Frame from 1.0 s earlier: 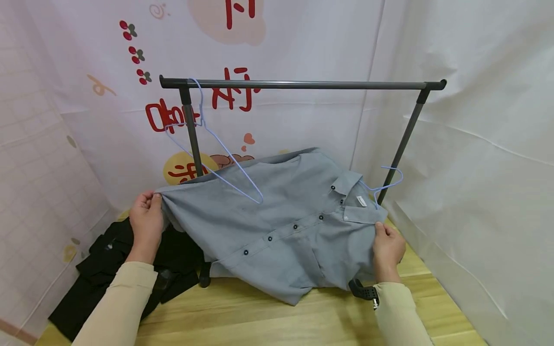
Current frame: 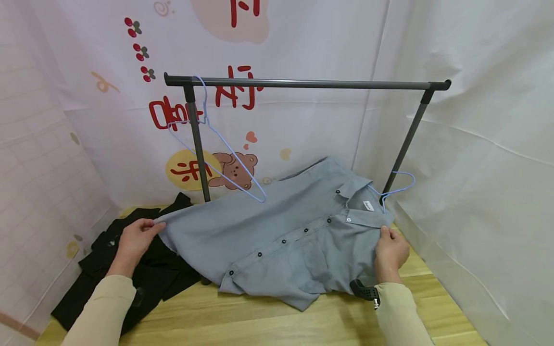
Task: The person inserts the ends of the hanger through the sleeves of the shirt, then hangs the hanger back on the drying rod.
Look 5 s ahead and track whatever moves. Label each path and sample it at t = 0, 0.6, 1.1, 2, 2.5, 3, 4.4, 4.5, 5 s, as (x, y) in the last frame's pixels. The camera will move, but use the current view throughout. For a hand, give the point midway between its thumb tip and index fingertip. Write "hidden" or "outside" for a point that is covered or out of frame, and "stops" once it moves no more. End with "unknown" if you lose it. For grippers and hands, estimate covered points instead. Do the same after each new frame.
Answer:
left hand: (160, 227) (177, 240) (167, 231) (205, 250) (176, 228) (196, 285) (160, 241) (164, 248) (165, 243)

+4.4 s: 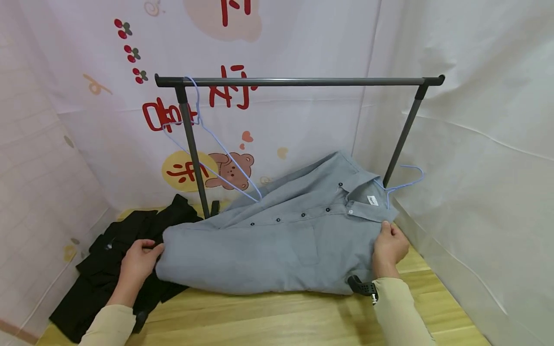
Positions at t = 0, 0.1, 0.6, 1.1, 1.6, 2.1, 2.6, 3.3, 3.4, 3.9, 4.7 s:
gray-blue button-up shirt: (293, 234) (294, 234) (295, 234) (294, 233) (294, 231) (297, 231) (298, 231) (301, 234) stops
light blue wire hanger: (388, 190) (387, 190) (389, 191) (380, 188) (380, 187) (376, 187) (376, 188) (382, 190) (383, 192) (382, 192) (383, 187)
left hand: (156, 243) (161, 249) (161, 245) (219, 261) (250, 274) (242, 240) (251, 264) (178, 232) (159, 238) (171, 258) (194, 251)
right hand: (387, 225) (386, 225) (386, 227) (379, 223) (379, 222) (372, 222) (371, 224) (375, 225) (375, 225) (375, 224) (379, 221)

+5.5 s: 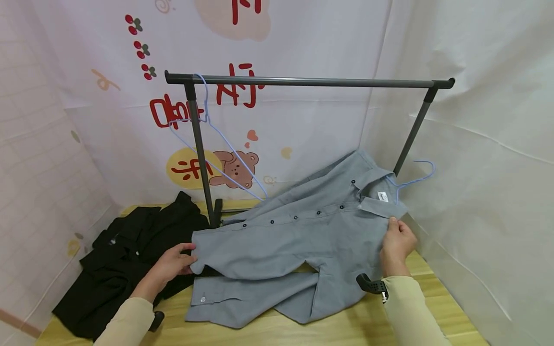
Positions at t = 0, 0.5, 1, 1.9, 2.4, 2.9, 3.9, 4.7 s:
gray-blue button-up shirt: (309, 237) (309, 238) (308, 237) (314, 236) (314, 238) (314, 237) (355, 222) (380, 222)
light blue wire hanger: (398, 186) (398, 187) (397, 185) (409, 186) (400, 184) (396, 180) (417, 120) (415, 117)
left hand: (192, 255) (207, 251) (232, 226) (223, 210) (227, 224) (207, 196) stops
right hand: (393, 220) (392, 221) (391, 221) (401, 220) (394, 218) (393, 215) (434, 159) (442, 142)

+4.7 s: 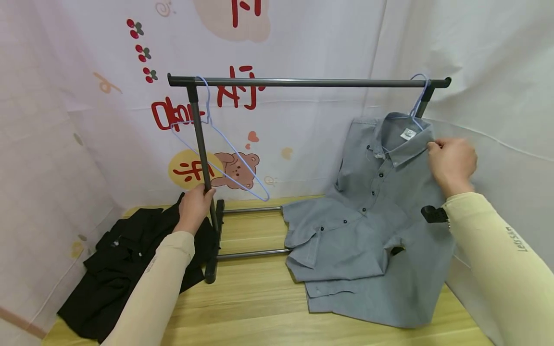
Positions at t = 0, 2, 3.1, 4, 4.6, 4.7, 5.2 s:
black button-up shirt: (125, 266) (144, 263) (158, 259) (199, 266) (247, 268) stops
left hand: (210, 195) (122, 257) (131, 259) (197, 253) (235, 255) (229, 273) (239, 242)
right hand: (440, 140) (228, 240) (180, 275) (229, 217) (288, 221) (297, 226) (301, 235)

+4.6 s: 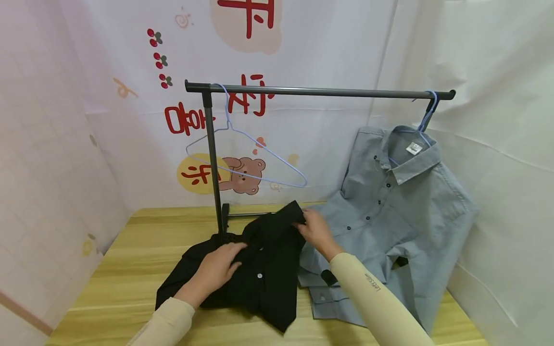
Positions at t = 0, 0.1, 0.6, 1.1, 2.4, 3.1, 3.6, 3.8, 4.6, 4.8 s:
black button-up shirt: (255, 269) (256, 269) (257, 272) (259, 273) (275, 269) (276, 267) (283, 264) (284, 265) (278, 281) (277, 281)
left hand: (242, 256) (236, 274) (246, 244) (254, 244) (231, 214) (233, 212) (242, 247) (232, 248) unknown
right hand: (295, 224) (303, 229) (307, 238) (311, 240) (328, 233) (294, 230) (308, 215) (314, 217) (302, 250) (299, 242)

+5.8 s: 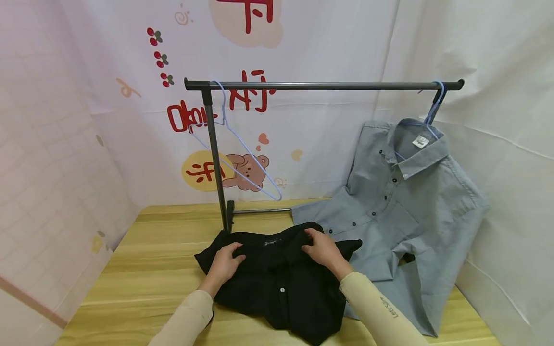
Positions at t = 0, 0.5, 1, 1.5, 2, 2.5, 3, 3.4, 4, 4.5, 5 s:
light blue wire hanger: (225, 125) (225, 125) (225, 125) (225, 126) (242, 108) (290, 136) (302, 175) (305, 187) (294, 197) (267, 212) (261, 221)
left hand: (244, 251) (240, 252) (242, 253) (242, 254) (243, 254) (242, 254) (241, 251) (238, 247) (244, 242) (252, 232) (259, 224)
right hand: (304, 238) (303, 212) (268, 164) (246, 153) (269, 137) (319, 158) (337, 181) (344, 187) (334, 198) (301, 214) (287, 230)

